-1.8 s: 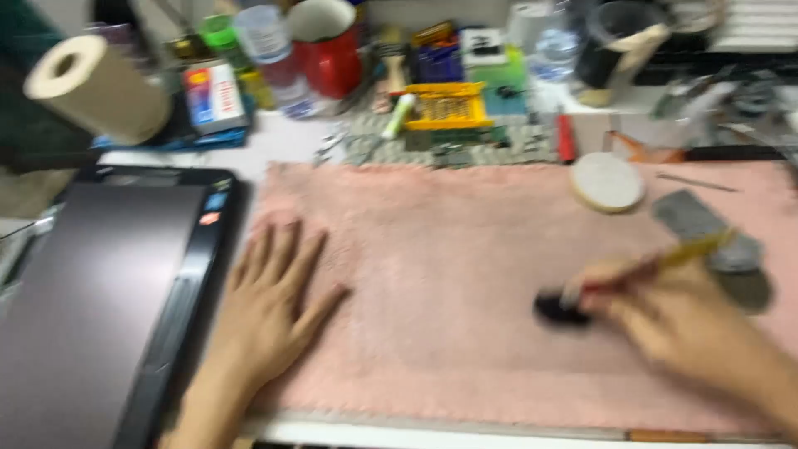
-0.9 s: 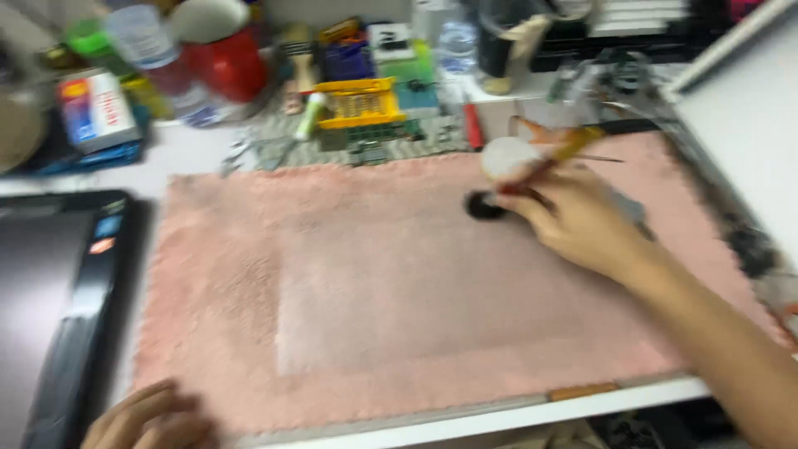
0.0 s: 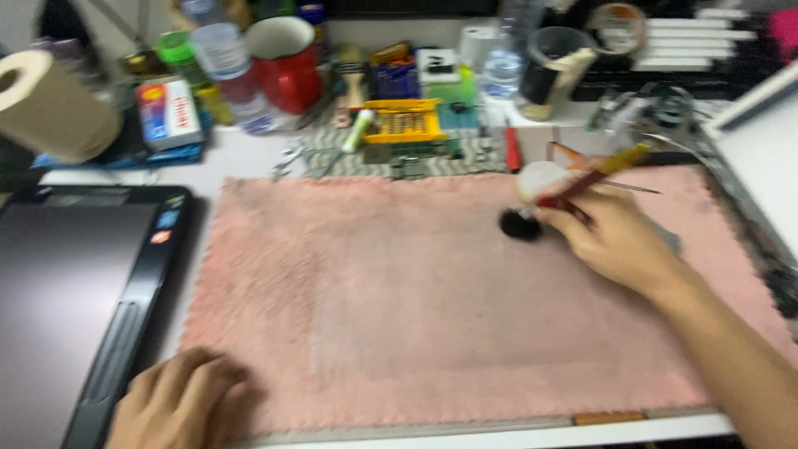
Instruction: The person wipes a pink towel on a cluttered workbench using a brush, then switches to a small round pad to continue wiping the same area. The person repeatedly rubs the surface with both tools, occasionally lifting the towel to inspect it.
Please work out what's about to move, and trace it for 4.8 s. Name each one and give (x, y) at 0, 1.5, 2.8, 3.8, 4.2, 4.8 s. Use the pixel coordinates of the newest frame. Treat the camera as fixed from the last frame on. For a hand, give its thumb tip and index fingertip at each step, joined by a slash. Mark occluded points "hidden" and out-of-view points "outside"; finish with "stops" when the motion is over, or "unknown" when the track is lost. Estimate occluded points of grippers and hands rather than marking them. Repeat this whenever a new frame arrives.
red and yellow brush with black bristles: (574, 191) (344, 196) (528, 185) (524, 199) (529, 198) (522, 201)
left hand: (241, 381)/(238, 375) (320, 284)/(304, 261) (332, 196)/(327, 188) (243, 208)/(257, 195) (301, 180)/(296, 181) (311, 161)/(305, 171)
right hand: (543, 215)/(540, 202) (315, 212)/(331, 230) (470, 219)/(461, 217) (486, 212)/(476, 210) (485, 217)/(478, 213) (474, 224)/(470, 227)

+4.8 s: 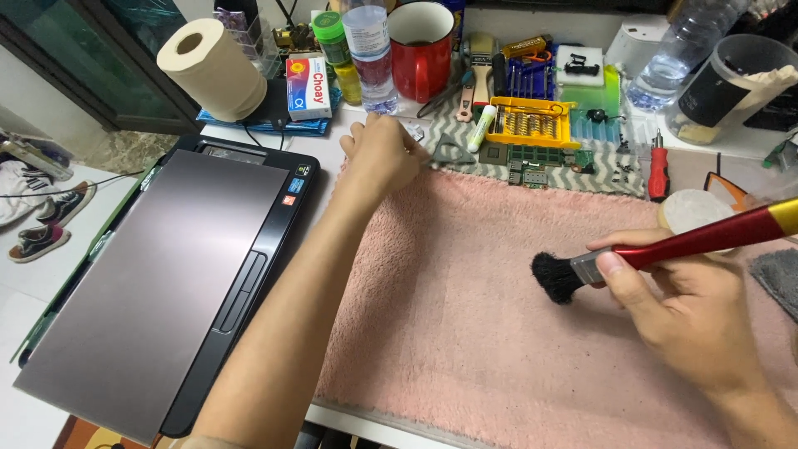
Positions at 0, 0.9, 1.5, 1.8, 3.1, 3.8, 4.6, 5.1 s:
red and yellow brush with black bristles: (680, 244) (466, 189) (479, 194) (467, 214) (461, 234) (457, 245) (446, 275) (435, 303)
left hand: (427, 153)/(419, 162) (431, 199)/(427, 195) (435, 193)/(429, 193) (436, 191)/(431, 192) (441, 228)/(437, 212) (443, 230)/(442, 219) (445, 227)/(432, 218) (445, 230)/(429, 220)
right hand: (607, 256)/(600, 258) (428, 212)/(435, 230) (444, 226)/(441, 227) (438, 232)/(457, 251) (435, 252)/(452, 272) (437, 263)/(452, 282) (422, 301)/(420, 307) (417, 320)/(421, 318)

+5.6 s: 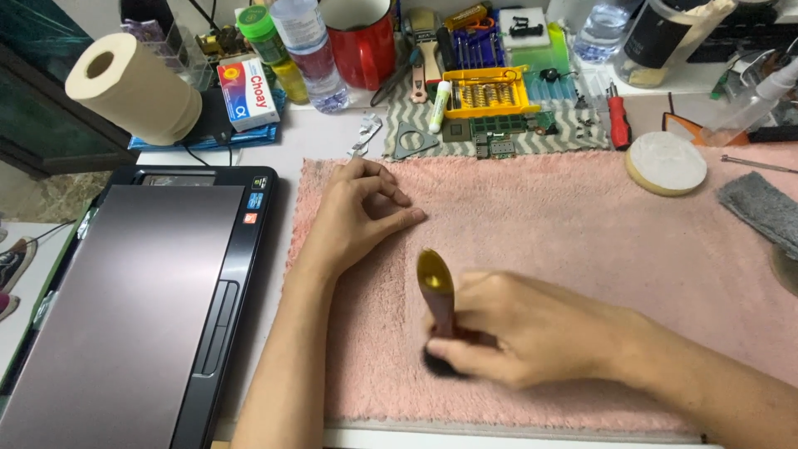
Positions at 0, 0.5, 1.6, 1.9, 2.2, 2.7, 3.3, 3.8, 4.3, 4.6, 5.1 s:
red and yellow brush with black bristles: (440, 314) (452, 287) (459, 194) (458, 175) (462, 172) (492, 194) (507, 194) (503, 214) (502, 208) (505, 227) (509, 268)
left hand: (424, 217)/(405, 209) (424, 217)/(405, 209) (415, 203)/(402, 206) stops
right hand: (430, 352)/(445, 353) (432, 305)/(444, 302) (440, 229)/(432, 221) (443, 206)/(457, 213) (456, 210)/(456, 226) (461, 223)/(459, 233) (479, 218)/(468, 229) (476, 255)/(476, 264) (487, 238)/(487, 247) (489, 251)/(491, 261) (480, 294)/(460, 299)

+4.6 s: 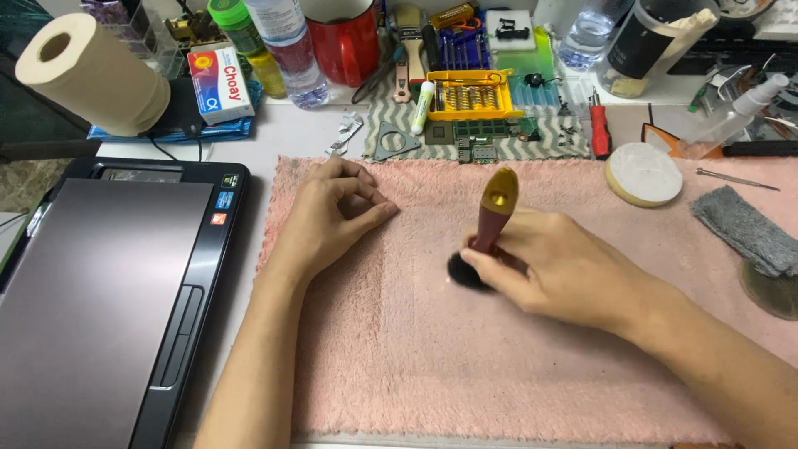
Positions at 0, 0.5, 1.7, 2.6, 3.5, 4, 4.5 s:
red and yellow brush with black bristles: (486, 233) (488, 276) (520, 303) (519, 295) (508, 215) (498, 197) (533, 188)
right hand: (469, 258)/(471, 268) (458, 301)/(438, 306) (506, 337)/(521, 347) (491, 329)/(473, 317) (481, 219)/(486, 233) (474, 235)/(479, 254) (505, 213)/(495, 222)

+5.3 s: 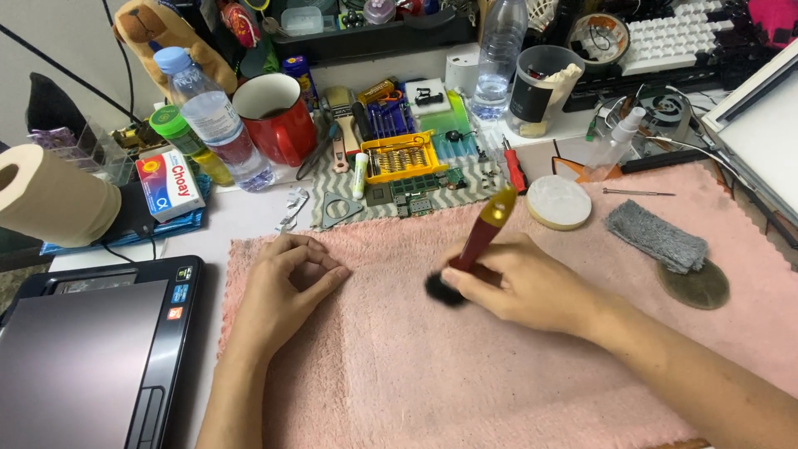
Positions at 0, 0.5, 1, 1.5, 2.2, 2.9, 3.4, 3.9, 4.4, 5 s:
red and yellow brush with black bristles: (474, 247) (484, 230) (486, 256) (497, 256) (503, 276) (510, 303) (479, 381) (501, 403) (552, 347) (548, 353)
right hand: (452, 274)/(437, 278) (466, 254)/(475, 269) (461, 294)/(459, 306) (478, 287)/(474, 295) (475, 310)/(472, 310) (486, 333)/(474, 328) (468, 414)/(465, 403) (521, 422)/(508, 418) (521, 367)/(504, 353) (491, 389)/(487, 388)

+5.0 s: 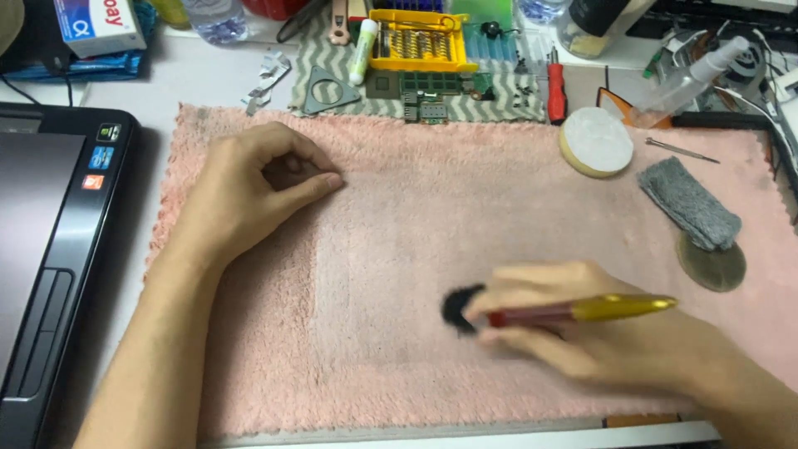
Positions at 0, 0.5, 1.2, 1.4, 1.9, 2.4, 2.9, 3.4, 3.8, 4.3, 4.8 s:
red and yellow brush with black bristles: (556, 312) (591, 243) (547, 200) (555, 151) (535, 154) (587, 185) (597, 176) (547, 251) (537, 292) (574, 357) (609, 313)
right hand: (483, 339)/(473, 335) (534, 281)/(513, 282) (485, 249)/(469, 248) (496, 179)/(490, 183) (470, 185)/(459, 184) (530, 239)/(507, 231) (534, 211)/(521, 208) (508, 279)/(483, 274) (512, 309)/(490, 306) (543, 376)/(534, 380) (586, 339)/(560, 332)

